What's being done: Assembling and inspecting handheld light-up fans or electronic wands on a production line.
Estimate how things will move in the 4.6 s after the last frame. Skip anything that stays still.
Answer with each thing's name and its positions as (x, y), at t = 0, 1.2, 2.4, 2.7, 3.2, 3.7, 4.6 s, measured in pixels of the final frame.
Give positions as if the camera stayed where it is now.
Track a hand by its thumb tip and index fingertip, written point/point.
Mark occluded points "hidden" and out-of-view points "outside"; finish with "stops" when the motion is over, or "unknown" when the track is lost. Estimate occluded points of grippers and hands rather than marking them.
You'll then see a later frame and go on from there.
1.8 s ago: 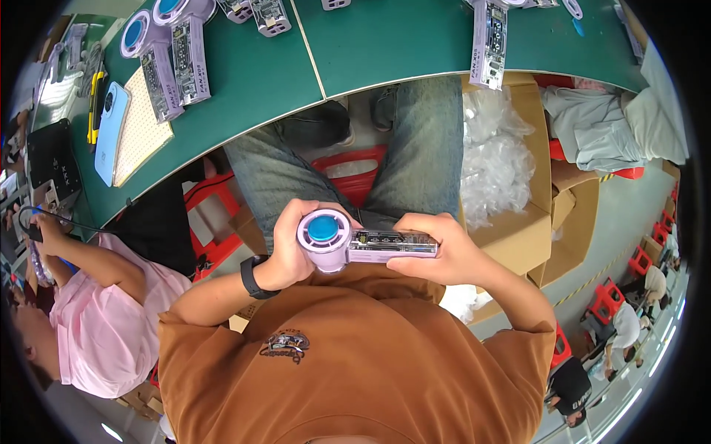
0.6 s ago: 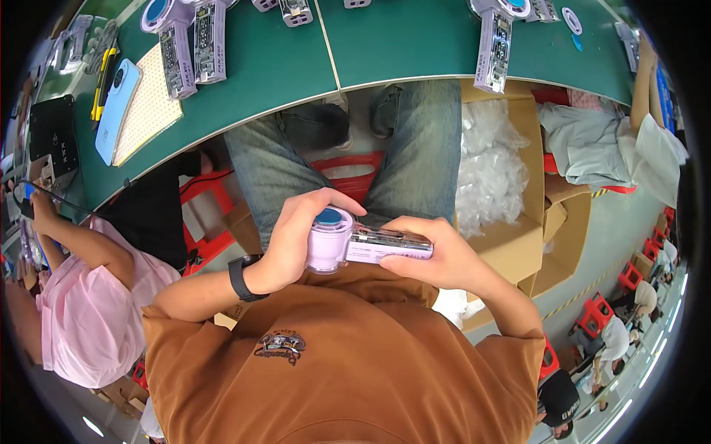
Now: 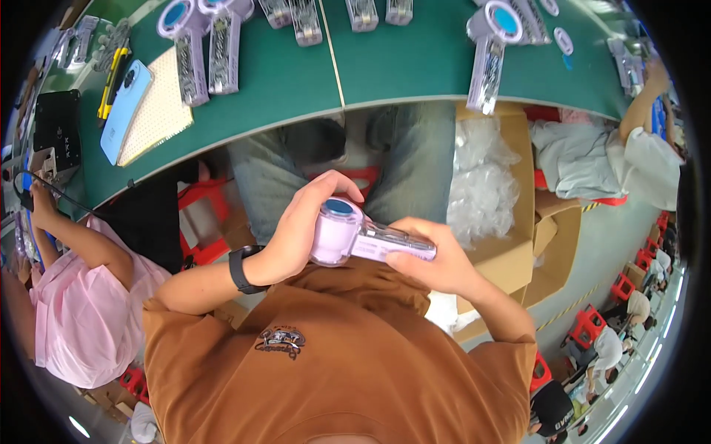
lilac handheld fan with blue cap: (364, 236) outside outside stops
lilac handheld fan with blue cap: hidden outside outside outside (327, 116) (322, 113) (376, 106)
left hand: (330, 179)/(359, 203) outside outside outside (349, 125)/(324, 45) (347, 106)/(316, 40) (389, 103)/(340, 46)
right hand: (392, 261)/(388, 243) outside outside (546, 186)/(526, 181) (426, 156)/(430, 151) (416, 161)/(423, 160) (450, 173)/(448, 172)

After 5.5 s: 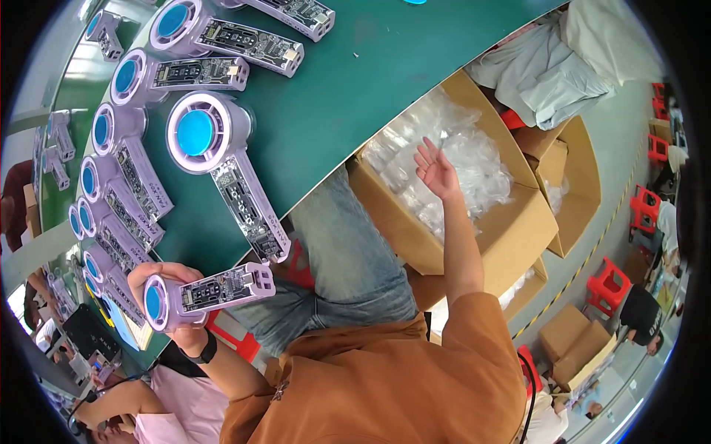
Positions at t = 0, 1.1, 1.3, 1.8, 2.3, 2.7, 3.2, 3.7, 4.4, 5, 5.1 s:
lilac handheld fan with blue cap: (203, 295) (182, 338) (184, 349) (194, 296) (180, 382) (174, 407) (184, 409) (185, 420) (206, 406) (195, 434) (158, 422)
clear plastic handle cover: hidden hidden hidden (436, 164) (272, 375) (214, 405) (204, 401) (204, 412) (228, 401) (245, 413) (186, 432)
left hand: (187, 332)/(153, 260) (171, 348)/(140, 270) (171, 351)/(137, 272) (204, 320)/(174, 255) (186, 368)/(177, 307) (188, 394)/(179, 340) (163, 350)/(203, 353) (171, 357)/(209, 354) (183, 363)/(222, 360) (168, 375)/(205, 371) (123, 366)/(140, 354)
right hand: (438, 150)/(423, 140) (402, 175)/(408, 176) (400, 155)/(405, 162) (436, 168)/(443, 156) (349, 328)/(325, 283) (291, 370)/(251, 341) (257, 371)/(220, 346) (261, 377)/(223, 358) (270, 387)/(231, 366) (288, 397)/(260, 355) (255, 392)/(231, 348)

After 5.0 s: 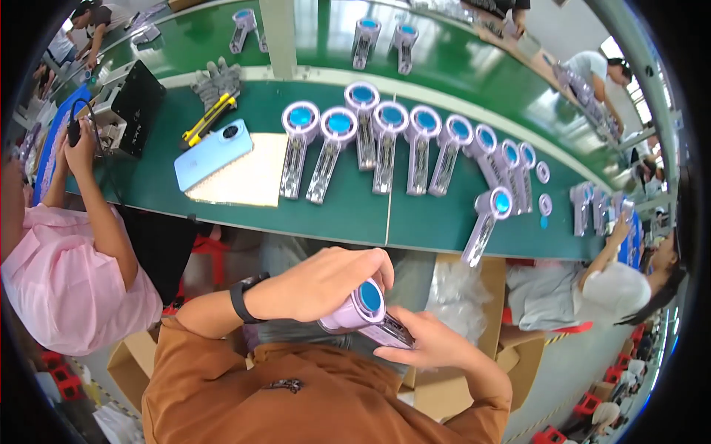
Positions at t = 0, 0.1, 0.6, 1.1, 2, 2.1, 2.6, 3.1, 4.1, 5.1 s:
lilac handheld fan with blue cap: (370, 316) (383, 270) (464, 42) (398, 29) stops
lilac handheld fan with blue cap: (242, 30) (242, 30) (230, 31) (203, 36) (276, 102) (281, 95) stops
lilac handheld fan with blue cap: (364, 42) (364, 42) (364, 42) (364, 42) (364, 42) (364, 42) (319, 28) (464, 44) (538, 189) (528, 178)
lilac handheld fan with blue cap: (405, 47) (405, 47) (405, 47) (405, 47) (405, 47) (405, 47) (353, 21) (475, 37) (554, 186) (537, 183)
lilac handheld fan with blue cap: (487, 223) (487, 223) (487, 223) (487, 223) (487, 223) (487, 223) (487, 223) (487, 223) (468, 196) (458, 162)
clear plastic handle cover: (391, 332) (409, 300) (463, 52) (395, 39) stops
left hand: (372, 252)/(375, 280) (347, 195)/(359, 212) (235, 41)/(217, 38) (210, 43)/(202, 62) (278, 142)/(268, 125) (280, 150)/(268, 131) (271, 164)/(268, 155) (263, 160)/(263, 159) (463, 265)/(476, 240) (465, 226)/(477, 203)
right hand: (382, 351)/(379, 308) (406, 321)/(408, 282) (458, 72)/(473, 78) (443, 78)/(464, 58) (358, 70)/(373, 62) (323, 47)/(358, 47) (322, 55)/(344, 54) (456, 90)/(467, 79) (525, 208)/(536, 210) (516, 196)/(525, 199)

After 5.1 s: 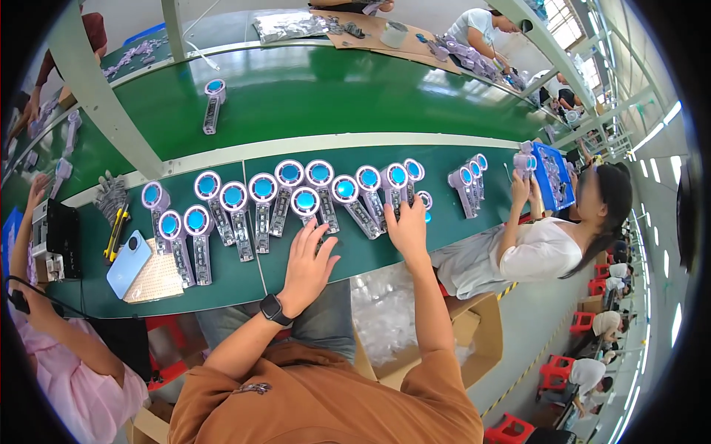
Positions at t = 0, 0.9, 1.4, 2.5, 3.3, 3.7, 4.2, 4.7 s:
lilac handheld fan with blue cap: (394, 189) (360, 332) (301, 298) (328, 286) (330, 284) (319, 281) (316, 281) (290, 292)
left hand: (334, 259)/(335, 240) (336, 350)/(342, 313) (302, 304)/(280, 272) (319, 296)/(312, 264) (295, 290)/(280, 255) (300, 286)/(281, 248) (301, 287)/(282, 249) (299, 295)/(275, 254)
right hand: (388, 207)/(402, 205) (354, 356)/(359, 350) (351, 288)/(345, 287) (374, 287)/(364, 296) (382, 299)/(375, 301) (383, 299)/(371, 295) (360, 305)/(350, 305) (357, 298)/(356, 294)

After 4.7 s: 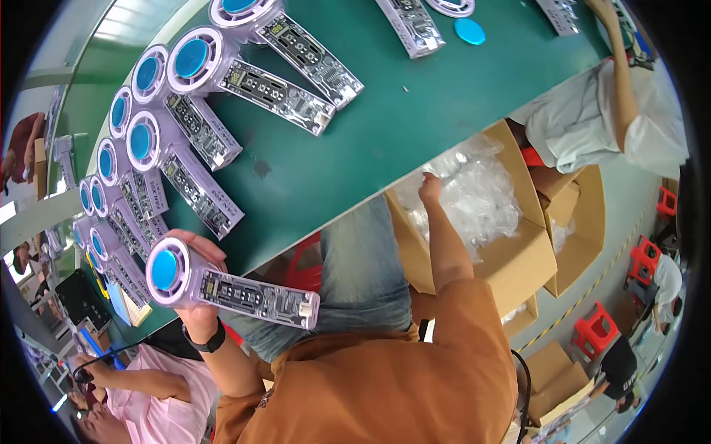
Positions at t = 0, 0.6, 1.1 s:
lilac handheld fan with blue cap: (226, 287) (248, 261) (222, 285)
clear plastic handle cover: hidden (454, 170) (485, 230)
left hand: (212, 312)/(187, 232) (231, 291)/(202, 220) (224, 303)/(190, 253)
right hand: (423, 179)/(422, 173) (443, 175)/(448, 174) (504, 234)/(517, 198)

